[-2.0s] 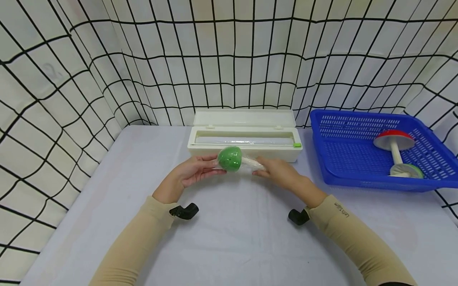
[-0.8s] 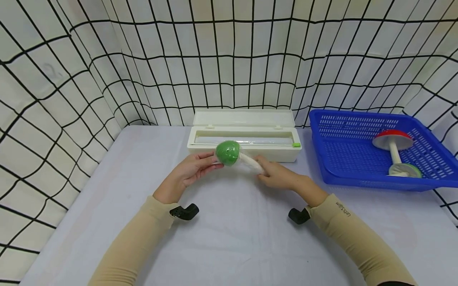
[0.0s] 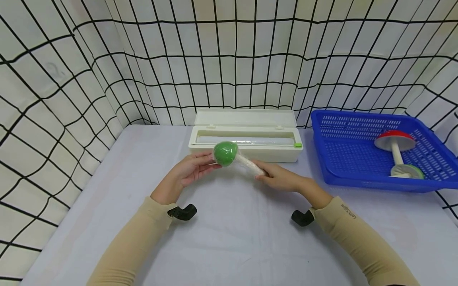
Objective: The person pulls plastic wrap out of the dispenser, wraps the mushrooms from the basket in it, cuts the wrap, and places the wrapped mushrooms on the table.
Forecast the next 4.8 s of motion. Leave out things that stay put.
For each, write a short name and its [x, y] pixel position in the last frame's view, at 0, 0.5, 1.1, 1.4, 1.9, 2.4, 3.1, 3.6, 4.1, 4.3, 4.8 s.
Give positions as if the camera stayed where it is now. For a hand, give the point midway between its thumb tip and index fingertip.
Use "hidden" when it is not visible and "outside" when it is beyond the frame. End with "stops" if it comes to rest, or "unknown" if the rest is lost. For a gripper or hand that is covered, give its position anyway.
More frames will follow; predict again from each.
green-capped toy mushroom in plastic wrap: [235, 157] [234, 158] [232, 158] [230, 158] [226, 156] [224, 157] [224, 166] [222, 161] [220, 157] [224, 160] [226, 161]
left hand: [209, 155] [205, 156] [206, 156] [205, 155] [202, 155] [201, 157] [203, 164] [201, 162] [199, 159] [201, 163] [203, 164]
right hand: [242, 168] [242, 168] [240, 171] [237, 171] [236, 171] [235, 175] [239, 183] [238, 174] [245, 167] stops

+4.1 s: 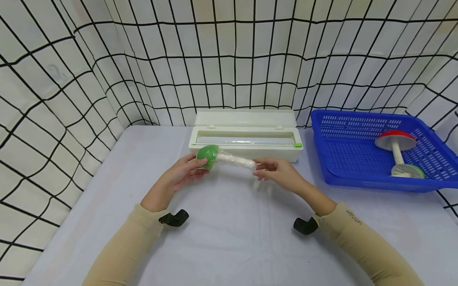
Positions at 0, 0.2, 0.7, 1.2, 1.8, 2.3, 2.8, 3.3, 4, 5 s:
green-capped toy mushroom in plastic wrap: [220, 157] [224, 161] [226, 161] [227, 163] [225, 164] [222, 163] [211, 160] [193, 155] [164, 153] [144, 155]
left hand: [199, 159] [202, 163] [203, 164] [202, 167] [201, 164] [198, 161] [186, 157] [167, 152] [137, 150] [118, 149]
right hand: [245, 167] [246, 166] [248, 167] [248, 168] [249, 166] [247, 166] [243, 169] [254, 163] [303, 152] [391, 143]

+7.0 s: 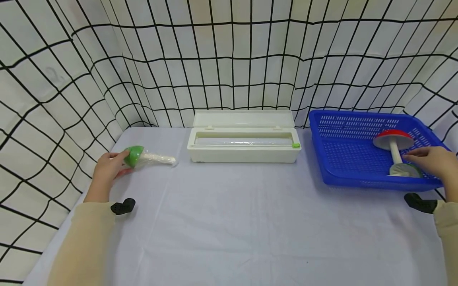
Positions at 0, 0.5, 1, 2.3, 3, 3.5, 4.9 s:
left hand: [115, 153] [109, 152] [109, 148] [161, 133] [188, 135] [194, 141] [196, 140]

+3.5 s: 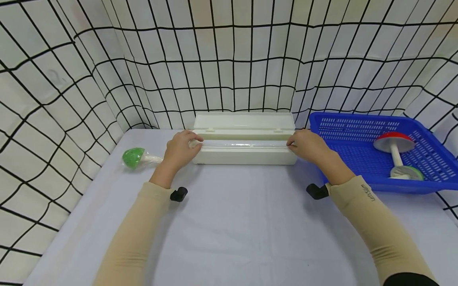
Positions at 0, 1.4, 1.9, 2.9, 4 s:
left hand: [195, 143] [197, 142] [210, 146] [201, 140] [190, 129]
right hand: [279, 147] [279, 139] [278, 138] [279, 138] [281, 130]

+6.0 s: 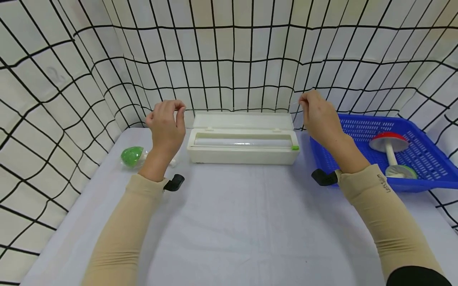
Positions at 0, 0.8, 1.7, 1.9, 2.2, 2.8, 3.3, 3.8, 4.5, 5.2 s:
clear plastic wrap sheet: [243, 125] [243, 119] [243, 113] [244, 113] [243, 111] [242, 111] [242, 136] [245, 177] [241, 194] [241, 196]
left hand: [175, 107] [169, 95] [161, 84] [159, 82] [156, 79] [146, 80] [146, 134] [169, 202] [171, 225] [171, 226]
right hand: [293, 101] [299, 88] [307, 76] [309, 73] [311, 71] [316, 72] [323, 120] [306, 198] [283, 232] [287, 234]

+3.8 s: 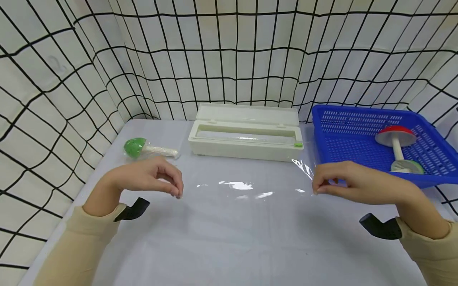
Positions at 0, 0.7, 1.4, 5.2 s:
clear plastic wrap sheet: [246, 171] [242, 187] stops
red-capped toy mushroom: [396, 141] [396, 141] [396, 141] [389, 128]
left hand: [170, 194] [173, 217] [173, 217] [170, 215]
right hand: [308, 192] [284, 225] [288, 227] [386, 139]

